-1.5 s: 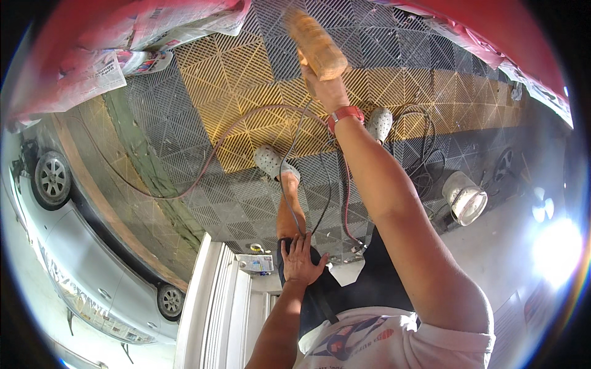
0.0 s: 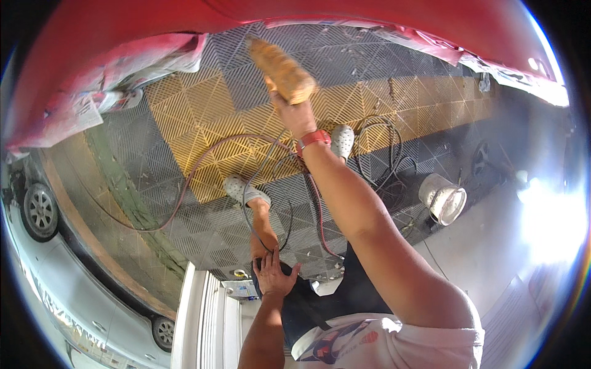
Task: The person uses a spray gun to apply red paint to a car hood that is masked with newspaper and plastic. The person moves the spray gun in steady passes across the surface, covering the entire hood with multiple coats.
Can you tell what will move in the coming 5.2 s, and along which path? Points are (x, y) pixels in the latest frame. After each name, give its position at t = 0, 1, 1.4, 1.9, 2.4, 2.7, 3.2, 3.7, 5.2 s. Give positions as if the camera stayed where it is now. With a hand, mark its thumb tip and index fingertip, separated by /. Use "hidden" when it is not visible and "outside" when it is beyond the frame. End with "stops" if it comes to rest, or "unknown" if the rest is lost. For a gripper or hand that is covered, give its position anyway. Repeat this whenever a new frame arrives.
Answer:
orange heat gun: (283, 74) (499, 102) (395, 73) (216, 86) (478, 95) (538, 143) (509, 104) (186, 96) hidden
black power cord: (259, 235) (404, 191) (288, 218) (211, 270) (305, 229) (414, 216) (369, 189) (176, 238) (479, 204)
left hand: (299, 265)/(275, 246) (400, 224)/(396, 209) (296, 257)/(291, 253) (238, 283)/(246, 280) (317, 263)/(299, 252) (401, 245)/(380, 231) (335, 242)/(321, 231) (201, 284)/(208, 268) (424, 288)/(408, 259)
right hand: (274, 93)/(282, 78) (483, 96)/(483, 96) (385, 85)/(389, 76) (219, 128)/(226, 106) (464, 109)/(466, 110) (531, 140)/(528, 142) (494, 118)/(499, 119) (193, 166)/(199, 151) unknown

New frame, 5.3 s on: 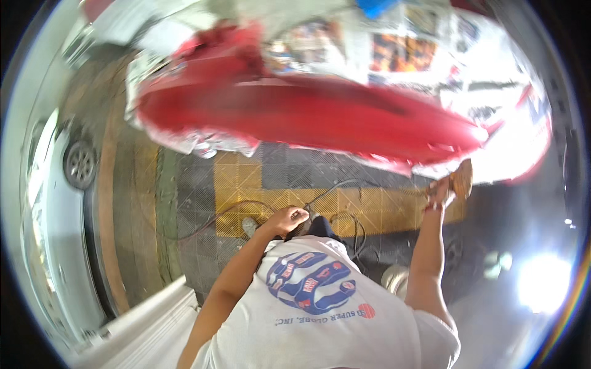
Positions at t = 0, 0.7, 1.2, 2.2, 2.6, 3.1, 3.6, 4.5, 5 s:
orange heat gun: (461, 180) (226, 150) (250, 149) (471, 182) (346, 142) (193, 150) (317, 142) (363, 156) (187, 151)
black power cord: (325, 193) (217, 206) (217, 199) (331, 206) (255, 184) (201, 198) (245, 191) (262, 196) (197, 202)
left hand: (304, 216)/(303, 213) (212, 233)/(217, 235) (214, 224)/(219, 225) (312, 202)/(307, 206) (244, 206)/(246, 207) (201, 221)/(206, 222) (230, 210)/(234, 212) (245, 201)/(246, 199) (199, 229)/(199, 230)
right hand: (438, 166)/(436, 170) (224, 169)/(229, 164) (245, 164)/(251, 160) (448, 163)/(448, 166) (334, 154)/(339, 155) (196, 167)/(199, 161) (306, 155)/(312, 153) (346, 163)/(347, 171) (189, 167)/(192, 162)

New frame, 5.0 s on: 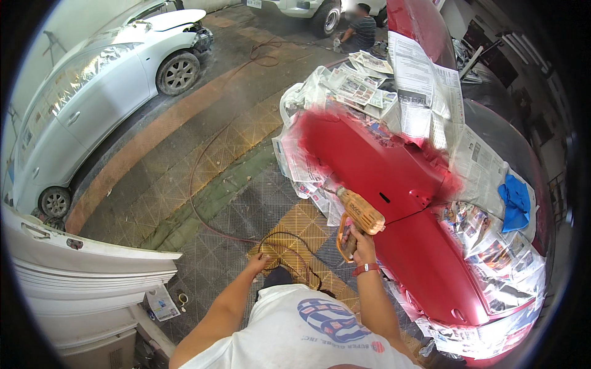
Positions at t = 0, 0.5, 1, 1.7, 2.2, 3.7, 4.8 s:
orange heat gun: (360, 213) (434, 268) (452, 320) (377, 205) (445, 309) (456, 314) (425, 175)
black power cord: (286, 233) (330, 258) (353, 280) (303, 232) (345, 269) (355, 264) (321, 228)
left hand: (270, 255)/(262, 252) (308, 266)/(305, 265) (332, 277)/(329, 275) (284, 255)/(281, 254) (321, 265)/(318, 263) (328, 271)/(324, 271) (295, 259)/(292, 262)
right hand: (352, 226)/(353, 222) (422, 271)/(422, 272) (444, 307)/(436, 312) (369, 222)/(371, 217) (437, 299)/(431, 304) (450, 306)/(444, 308) (414, 183)/(413, 184)

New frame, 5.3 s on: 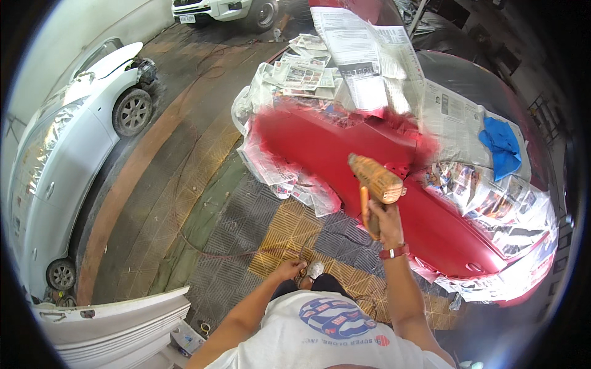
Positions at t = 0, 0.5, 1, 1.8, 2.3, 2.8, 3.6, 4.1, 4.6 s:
orange heat gun: (375, 181) (419, 203) (307, 161) (352, 193) (263, 129) (378, 215) (256, 151) (352, 210) (322, 211)
black power cord: (321, 232) (321, 229) (280, 212) (270, 217) (230, 206) (275, 215) (231, 216) (264, 220) (251, 227)
left hand: (306, 264)/(305, 264) (311, 260)/(308, 259) (275, 237)/(276, 239) (253, 237)/(254, 239) (233, 237)/(234, 242) (253, 236)/(252, 240) (232, 239)/(232, 241) (245, 233)/(244, 236) (244, 235)/(242, 240)
right hand: (372, 201)/(375, 196) (398, 210)/(403, 209) (300, 180)/(304, 173) (336, 198)/(341, 201) (257, 139)/(259, 142) (359, 214)/(358, 220) (246, 162)/(253, 159) (332, 213)/(340, 212) (310, 218)/(315, 217)

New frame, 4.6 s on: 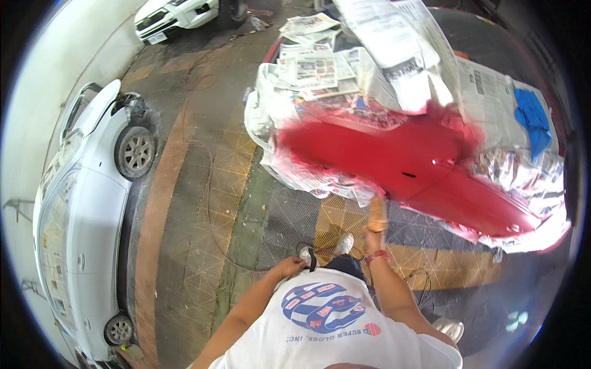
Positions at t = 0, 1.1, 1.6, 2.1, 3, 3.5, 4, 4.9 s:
orange heat gun: (377, 214) (438, 239) (313, 182) (373, 186) (313, 178) (376, 168) (459, 216) (387, 153)
black power cord: (312, 251) (333, 234) (292, 245) (311, 240) (300, 246) (316, 228) (345, 227) (317, 229)
left hand: (308, 262)/(306, 265) (319, 257)/(317, 257) (301, 261)/(301, 262) (308, 260)/(307, 261) (307, 260)/(306, 262) (307, 260)/(306, 262) (326, 254)/(323, 253) (305, 261)/(304, 264)
right hand: (367, 224)/(370, 221) (416, 231)/(417, 233) (309, 198)/(313, 191) (364, 200)/(368, 197) (310, 197)/(314, 191) (364, 185)/(368, 179) (440, 212)/(441, 216) (375, 164)/(373, 167)

